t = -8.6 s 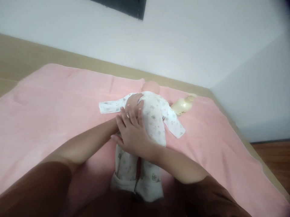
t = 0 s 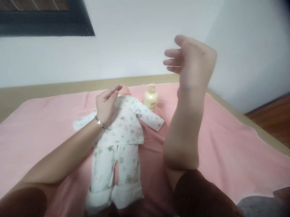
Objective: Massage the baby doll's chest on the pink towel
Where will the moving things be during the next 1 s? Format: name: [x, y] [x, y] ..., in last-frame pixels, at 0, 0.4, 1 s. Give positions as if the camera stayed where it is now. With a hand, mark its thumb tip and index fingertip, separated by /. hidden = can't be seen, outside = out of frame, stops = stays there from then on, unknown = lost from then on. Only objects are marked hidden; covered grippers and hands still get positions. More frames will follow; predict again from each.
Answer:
left hand: [115, 93]/[118, 88] [132, 79]/[143, 82] [118, 83]/[134, 82]
right hand: [186, 49]/[176, 39] [151, 73]/[143, 67] [135, 79]/[138, 89]

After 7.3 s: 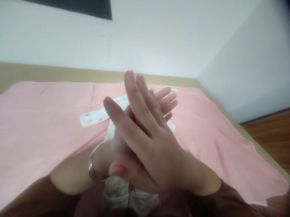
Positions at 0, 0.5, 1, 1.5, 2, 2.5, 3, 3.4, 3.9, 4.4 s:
baby doll in white patterned pajamas: [113, 130] [131, 138] stops
right hand: [90, 184]/[92, 111] [128, 119]/[123, 104] [132, 110]/[133, 100] [127, 120]/[122, 110] [125, 120]/[123, 109] [136, 105]/[140, 98] [127, 117]/[129, 105] [134, 107]/[135, 97] [134, 110]/[139, 99] [133, 109]/[138, 98]

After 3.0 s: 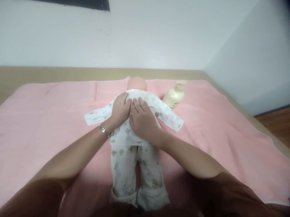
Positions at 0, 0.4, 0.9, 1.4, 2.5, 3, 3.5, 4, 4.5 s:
left hand: [128, 99]/[130, 94] [134, 105]/[135, 97] [132, 103]/[134, 97] [132, 104]/[135, 97] [135, 105]/[137, 97] [131, 100]/[134, 97] stops
right hand: [131, 113]/[132, 101] [138, 103]/[139, 92] [138, 106]/[142, 94] [137, 104]/[142, 93] [139, 102]/[141, 98] [138, 105]/[140, 97] [138, 104]/[140, 94] [138, 104]/[140, 93] [138, 102]/[143, 93]

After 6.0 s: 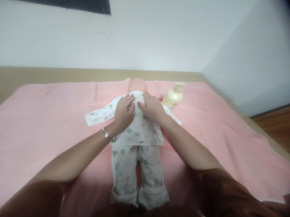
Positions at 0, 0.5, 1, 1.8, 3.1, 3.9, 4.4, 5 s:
left hand: [133, 103]/[136, 98] [131, 103]/[132, 96] [132, 104]/[133, 96] [131, 104]/[132, 97] [131, 102]/[131, 96] [131, 104]/[133, 97] [129, 102]/[129, 95] [128, 101]/[131, 97]
right hand: [140, 101]/[143, 95] [137, 109]/[135, 102] [137, 105]/[138, 95] [136, 111]/[135, 102] [139, 106]/[141, 96] [136, 102]/[139, 92] [136, 105]/[139, 103] [134, 106]/[129, 96]

